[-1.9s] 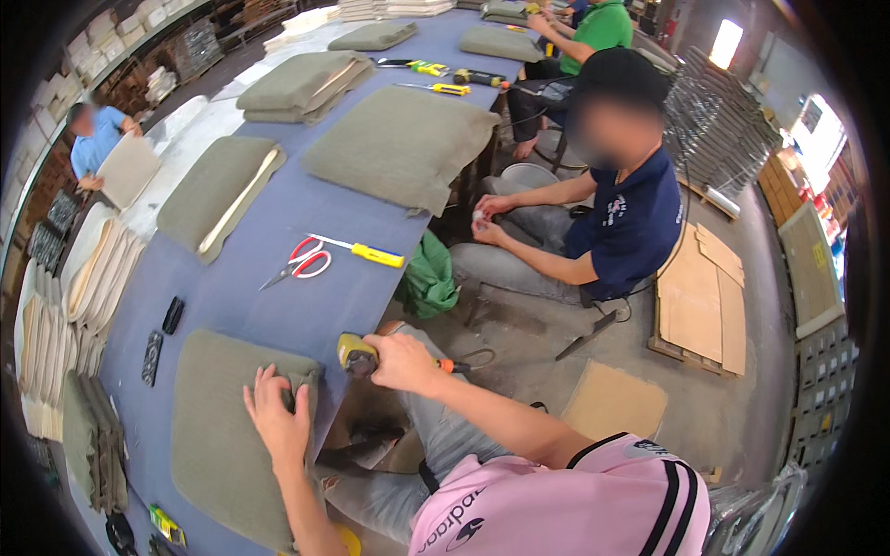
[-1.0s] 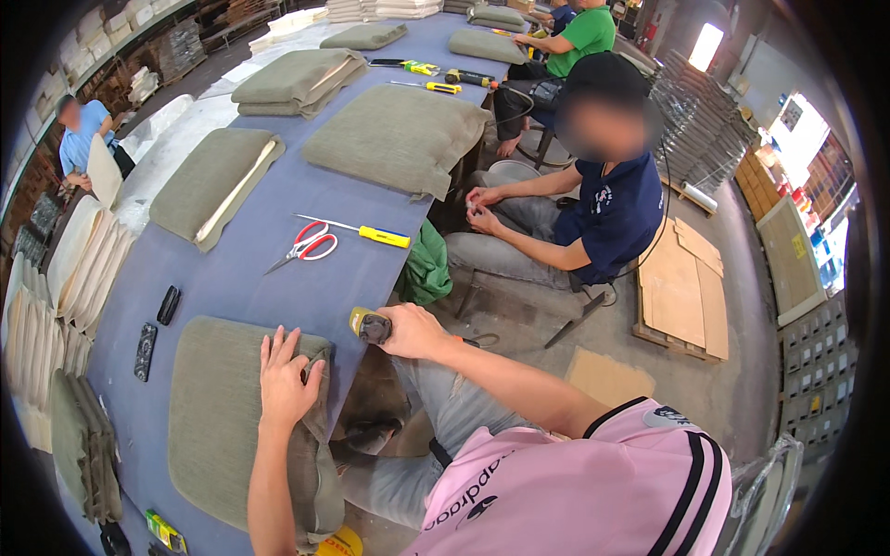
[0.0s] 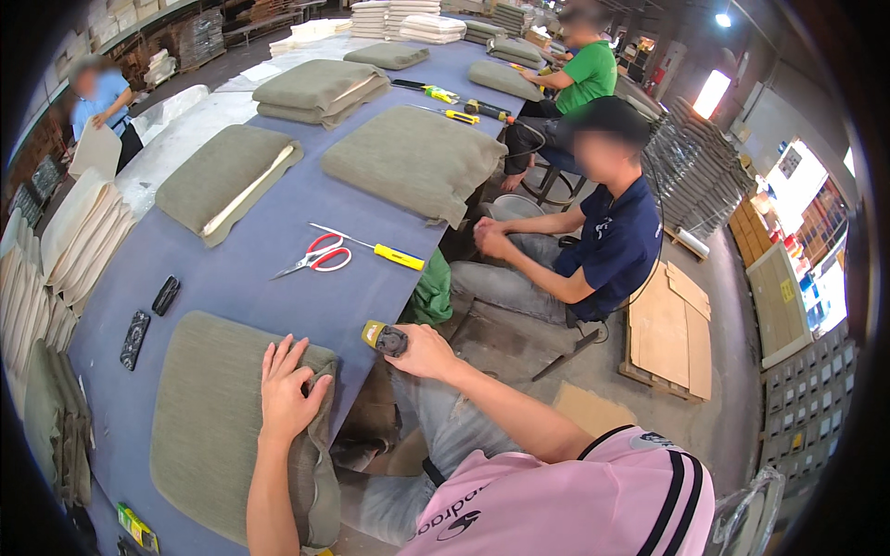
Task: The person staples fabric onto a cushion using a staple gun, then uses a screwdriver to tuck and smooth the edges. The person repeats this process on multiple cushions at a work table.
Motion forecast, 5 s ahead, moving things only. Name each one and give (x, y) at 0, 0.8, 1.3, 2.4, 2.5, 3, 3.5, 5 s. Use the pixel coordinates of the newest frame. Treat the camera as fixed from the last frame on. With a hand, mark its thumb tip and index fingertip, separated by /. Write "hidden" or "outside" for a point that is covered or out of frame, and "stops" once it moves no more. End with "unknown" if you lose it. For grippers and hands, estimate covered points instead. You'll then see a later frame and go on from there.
yellow staple gun: (385, 339) (409, 379) (386, 381) (384, 386) (383, 385) (380, 380) (377, 386) (414, 398)
left hand: (325, 381)/(305, 390) (334, 375)/(316, 372) (323, 366)/(310, 369) (319, 370)/(300, 379) (319, 369)/(299, 380) (323, 369)/(306, 376) (316, 377)/(299, 381) (332, 392)/(314, 379)
right hand: (386, 356)/(384, 337) (406, 404)/(397, 382) (382, 401)/(377, 385) (386, 406)/(377, 383) (383, 406)/(373, 385) (382, 403)/(374, 386) (388, 406)/(369, 383) (407, 419)/(406, 397)

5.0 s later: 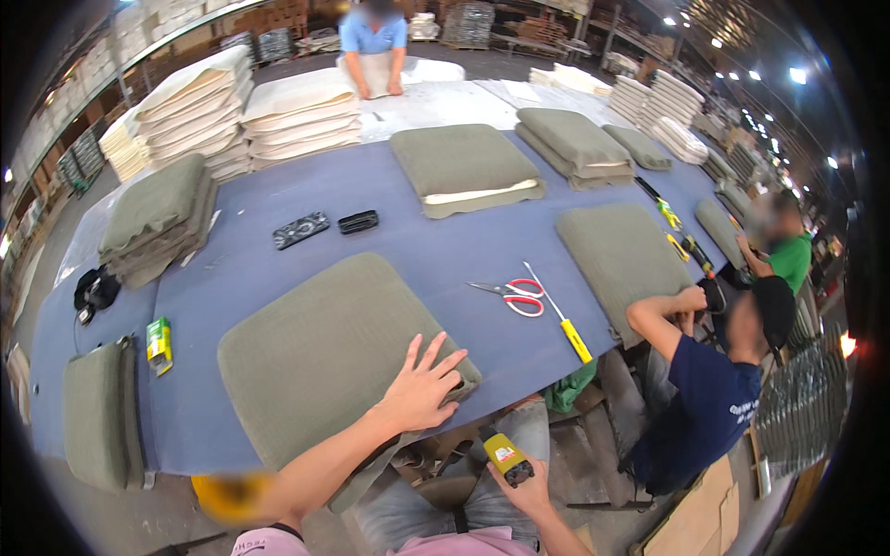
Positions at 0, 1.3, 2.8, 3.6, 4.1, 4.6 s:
yellow staple gun: (508, 457) (488, 437) (476, 442) (464, 451) stops
olive fabric-covered cushion: (341, 368) (365, 367) (365, 370) (362, 373) stops
left hand: (454, 406)/(449, 386) (453, 393)/(441, 391) (438, 399)/(421, 399) (429, 406)/(419, 404) (422, 412)/(413, 410) (419, 411)/(409, 411)
right hand: (489, 468)/(502, 452) (475, 449)/(481, 431) (470, 465)/(477, 433) (456, 477)/(467, 440) (459, 474)/(468, 438) (451, 473)/(456, 450)

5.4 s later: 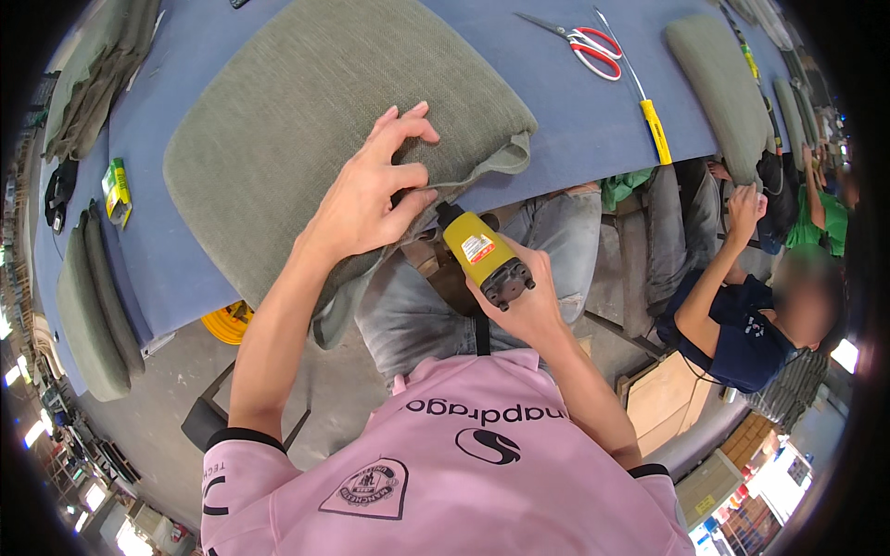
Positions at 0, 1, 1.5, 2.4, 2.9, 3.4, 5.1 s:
yellow staple gun: (481, 252) (469, 254) (466, 260) (456, 268) (446, 274) (512, 265) (468, 260)
olive fabric-covered cushion: (331, 139) (329, 135) (330, 148) (322, 148) (327, 151) (340, 126) (338, 121)
left hand: (427, 194)/(408, 195) (413, 203)/(395, 201) (411, 206)/(393, 206) (400, 208)/(377, 209) (403, 209)/(379, 209) (433, 193)/(403, 192) (410, 209)/(389, 208)
right hand: (471, 282)/(475, 243) (461, 290)/(471, 250) (451, 288)/(460, 252) (440, 302)/(452, 260) (443, 299)/(451, 256) (487, 297)/(503, 254) (468, 290)/(471, 246)

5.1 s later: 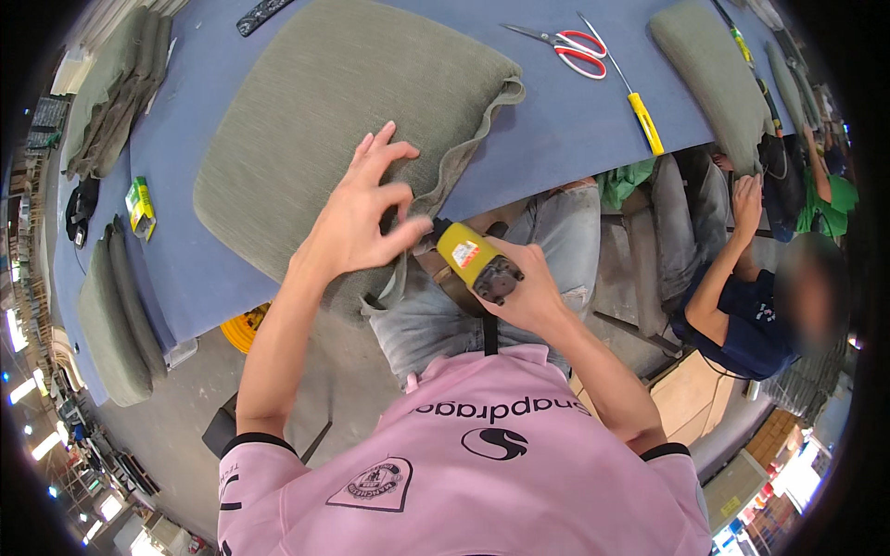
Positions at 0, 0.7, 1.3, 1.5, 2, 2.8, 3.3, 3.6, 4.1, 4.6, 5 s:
yellow staple gun: (473, 259) (464, 267) (463, 279) (464, 280) (458, 279) (481, 277) (546, 190) stops
olive fabric-covered cushion: (345, 136) (348, 146) (349, 143) (352, 142) (346, 139) (344, 132) (353, 127) (345, 125) (356, 123) (363, 123) (365, 122)
left hand: (415, 212)/(395, 213) (405, 227)/(386, 228) (401, 232)/(384, 234) (401, 231)/(384, 234) (396, 237)/(375, 236) (371, 228)/(367, 224) (386, 301)/(371, 259) (365, 286)/(354, 283) (396, 257)/(384, 268) (387, 279)/(367, 251) (418, 279)/(388, 242)
right hand: (475, 287)/(475, 245) (475, 296)/(474, 257) (468, 307)/(460, 265) (468, 311)/(459, 268) (464, 312)/(458, 271) (469, 307)/(482, 266) (549, 211)/(553, 188) (546, 214)/(548, 191) stops

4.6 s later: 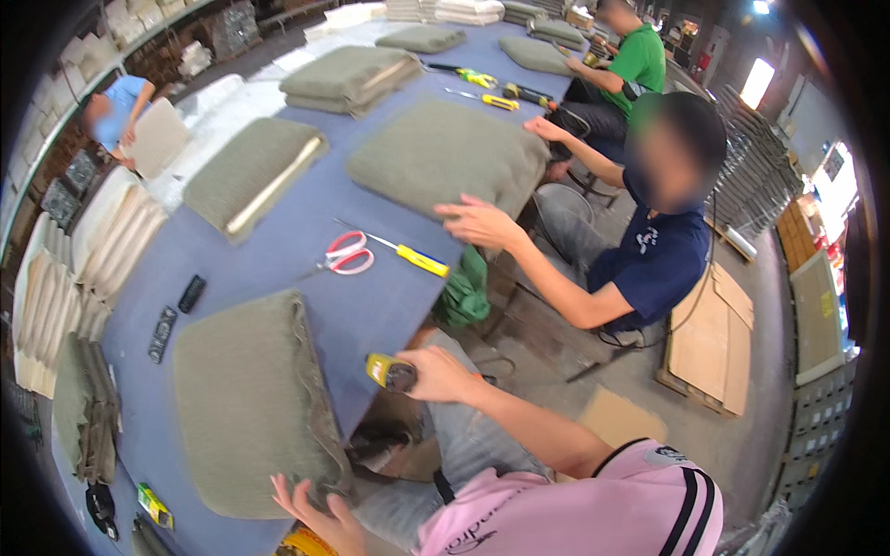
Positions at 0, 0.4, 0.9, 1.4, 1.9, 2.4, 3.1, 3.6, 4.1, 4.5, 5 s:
yellow staple gun: (391, 373) (392, 373) (385, 376) (399, 414) (395, 453) (389, 454) (395, 451) (392, 458) (387, 456) (396, 462) (388, 466)
olive fabric-covered cushion: (253, 409) (259, 404) (260, 399) (259, 412) (262, 413) (266, 419) (256, 409) (260, 416) (262, 418) (264, 420) (268, 426)
left hand: (330, 493)/(307, 482) (363, 482)/(322, 470) (344, 452)/(307, 419) (325, 444)/(310, 455) (328, 456)/(308, 468) (328, 451)/(310, 468) (327, 450)/(315, 466) (332, 458)/(310, 467) (334, 448)/(320, 460) (337, 466)/(318, 476) (339, 469)/(313, 478)
right hand: (401, 385)/(395, 368) (403, 386)/(396, 369) (402, 388)/(391, 372) (407, 435)/(393, 407) (416, 466)/(384, 441) (404, 469)/(375, 445) (411, 464)/(391, 443) (411, 471)/(381, 449) (406, 467)/(383, 447) (422, 484)/(383, 451) (408, 479)/(378, 457)

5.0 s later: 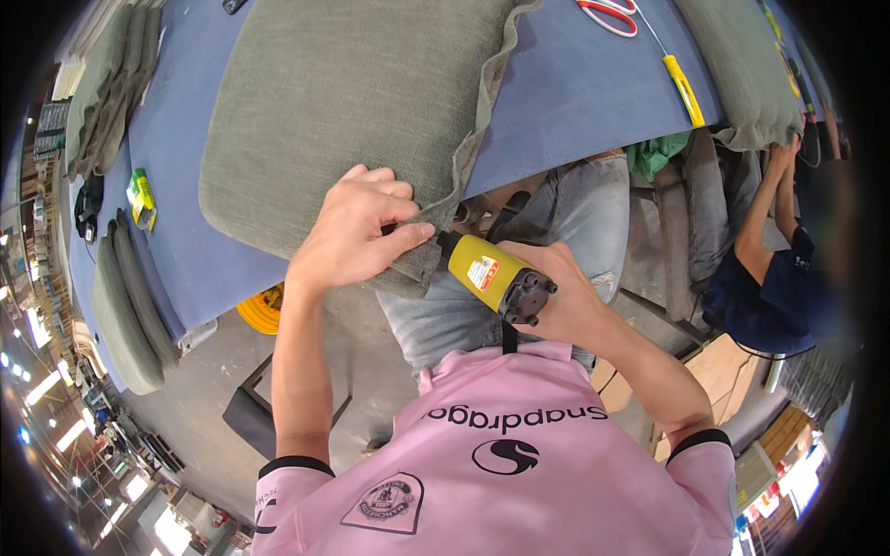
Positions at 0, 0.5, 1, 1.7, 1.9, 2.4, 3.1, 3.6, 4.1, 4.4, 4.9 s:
yellow staple gun: (494, 275) (522, 276) (491, 283) (495, 296) (483, 297) (485, 302) (547, 264) (612, 72) (607, 61) stops
olive fabric-covered cushion: (356, 125) (350, 106) (353, 121) (348, 124) (351, 125) (346, 123) (347, 125) (353, 89) (105, 133) (528, 245) (540, 191)
left hand: (423, 237)/(377, 230) (418, 242)/(378, 244) (417, 245)/(384, 237) (413, 252)/(374, 238) (410, 256)/(369, 239) (411, 253)/(366, 246) (406, 289)/(378, 240) (417, 265)/(398, 234) unknown
right hand: (504, 309)/(491, 257) (515, 301)/(514, 246) (502, 308)/(491, 264) (500, 330)/(489, 268) (495, 326)/(488, 282) (490, 329)/(484, 283) (533, 296)/(565, 254) (617, 113)/(640, 76) (694, 176)/(695, 115) (712, 232)/(706, 194) (682, 55)/(688, 66)

